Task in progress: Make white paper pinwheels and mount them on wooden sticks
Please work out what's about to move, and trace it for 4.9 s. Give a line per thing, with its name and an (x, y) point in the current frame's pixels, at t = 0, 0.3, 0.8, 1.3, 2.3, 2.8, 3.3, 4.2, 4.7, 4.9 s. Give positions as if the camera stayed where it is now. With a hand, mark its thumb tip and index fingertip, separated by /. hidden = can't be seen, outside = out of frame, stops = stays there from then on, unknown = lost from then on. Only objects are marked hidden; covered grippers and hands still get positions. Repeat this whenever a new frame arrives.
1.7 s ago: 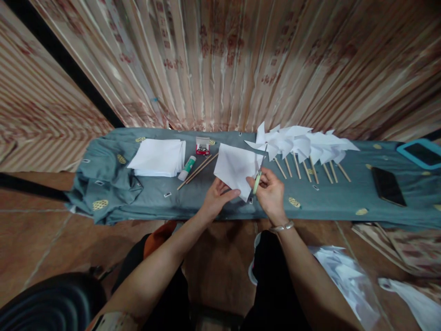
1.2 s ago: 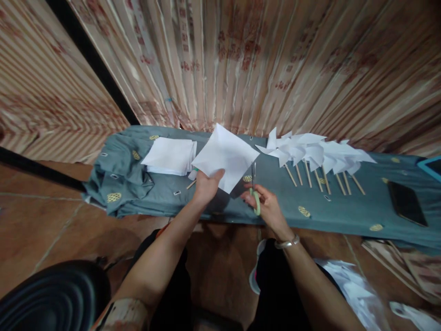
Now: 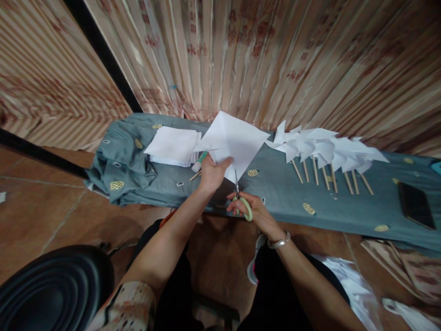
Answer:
left hand: (233, 158)/(227, 153) (233, 159)/(228, 153) (232, 159)/(227, 153) (232, 158)/(227, 154) (231, 158)/(226, 152) (228, 158)/(225, 154) (228, 158)/(225, 154) (233, 164)/(229, 161) stops

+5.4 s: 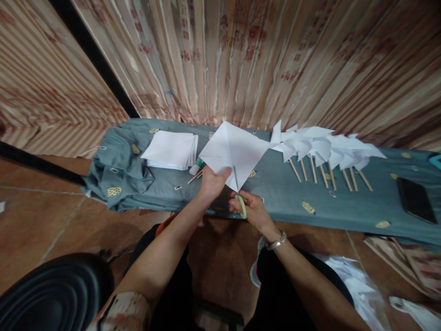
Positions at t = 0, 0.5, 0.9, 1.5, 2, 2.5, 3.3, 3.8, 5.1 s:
white square paper sheet: (232, 154) (232, 153) (232, 154) (232, 156) (236, 160) (235, 160) (233, 160) (226, 158) (255, 167)
scissors with light green handles: (238, 194) (238, 195) (238, 194) (238, 194) (240, 193) (239, 194) (239, 194) (238, 197) (289, 176)
left hand: (231, 168)/(226, 165) (231, 168)/(226, 164) (230, 168)/(225, 164) (230, 170)/(228, 167) (232, 174)/(230, 171) (231, 174)/(229, 171) (230, 173)/(228, 169) (224, 170)/(221, 167) (232, 167)/(238, 167)
right hand: (228, 201)/(230, 199) (227, 201)/(230, 199) (226, 201)/(230, 200) (228, 201)/(230, 199) (229, 200)/(234, 204) (227, 199)/(234, 203) (226, 200)/(233, 205) (230, 206)/(230, 204) (270, 176)/(273, 173)

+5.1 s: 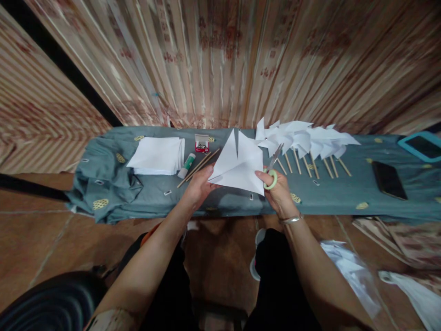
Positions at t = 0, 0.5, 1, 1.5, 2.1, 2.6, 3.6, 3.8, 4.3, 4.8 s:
white square paper sheet: (239, 165) (229, 160) (206, 149) (213, 154) (213, 154) (212, 156) (213, 156) (214, 159) (214, 158) (211, 156)
scissors with light green handles: (271, 171) (259, 171) (232, 199) (230, 196) (230, 196) (229, 197) stops
left hand: (215, 167)/(223, 167) (232, 174)/(225, 170) (208, 162)/(203, 157) (213, 166)/(207, 160) (212, 167)/(209, 161) (211, 166)/(205, 158) (211, 167)/(207, 161) stops
right hand: (254, 173)/(258, 170) (243, 172)/(246, 171) (224, 204)/(222, 202) (221, 201)/(219, 203) (221, 201)/(220, 202) (219, 203)/(221, 203) (219, 204)/(220, 204) (219, 205)/(220, 203) (218, 206)/(220, 203) (216, 208)/(219, 203)

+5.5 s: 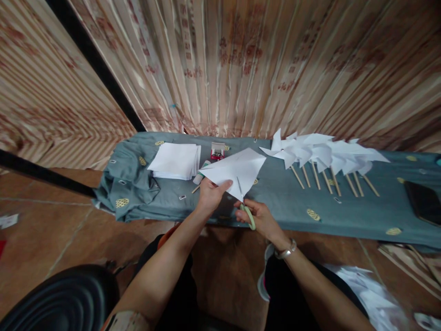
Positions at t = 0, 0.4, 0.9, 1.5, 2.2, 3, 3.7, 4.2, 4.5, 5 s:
white square paper sheet: (234, 171) (235, 171) (234, 175) (239, 178) (239, 180) (239, 180) (229, 170) (245, 183) (250, 176) (246, 171)
scissors with light green handles: (245, 205) (244, 204) (243, 204) (246, 204) (247, 205) (247, 204) (277, 191) (282, 189) (280, 189) (274, 188)
left hand: (234, 181)/(228, 175) (233, 181)/(227, 174) (233, 180)/(227, 169) (237, 184)/(230, 175) (238, 186)/(231, 178) (238, 185)/(231, 179) (230, 180)/(224, 171) (239, 193)/(236, 185) (233, 181)/(238, 179) (256, 193)/(250, 189)
right hand: (234, 213)/(235, 210) (233, 213)/(235, 209) (233, 212)/(234, 209) (234, 211)/(235, 207) (234, 210)/(236, 209) (234, 208)/(237, 212) (264, 194)/(264, 192) (267, 191)/(268, 186) (264, 189)/(268, 185) (260, 184)/(265, 180)

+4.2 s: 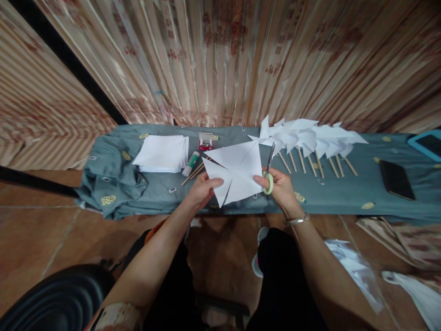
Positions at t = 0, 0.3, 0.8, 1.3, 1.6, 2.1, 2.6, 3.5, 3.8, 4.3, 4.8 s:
white square paper sheet: (233, 172) (237, 164) (233, 160) (210, 152) (203, 150) (209, 151) (211, 152) (208, 152) stops
scissors with light green handles: (268, 175) (266, 175) (260, 174) (240, 191) (228, 200) (229, 198) stops
left hand: (226, 182)/(224, 174) (219, 170)/(226, 168) (242, 180)/(237, 177) (210, 167)/(206, 163) (203, 162)/(200, 160) (208, 166)/(204, 163) (209, 167)/(206, 165) (207, 167)/(205, 163) stops
right hand: (254, 178)/(255, 174) (251, 176)/(255, 172) (247, 172)/(252, 168) (227, 196)/(229, 194) (216, 205)/(221, 212) (218, 203)/(223, 211) (218, 202)/(222, 210) (216, 205)/(221, 210) (215, 206)/(221, 210) stops

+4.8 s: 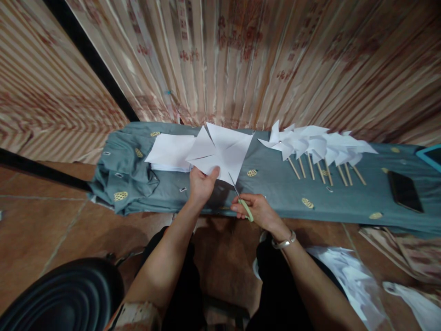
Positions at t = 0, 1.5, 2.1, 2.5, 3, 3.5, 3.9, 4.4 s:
white square paper sheet: (220, 153) (231, 160) stops
left hand: (219, 167)/(216, 164) (230, 175)/(224, 172) (228, 175)/(224, 171) (228, 175)/(223, 170) (230, 176)/(225, 172) (230, 176)/(225, 171) (230, 177)/(224, 171) (228, 175)/(221, 168)

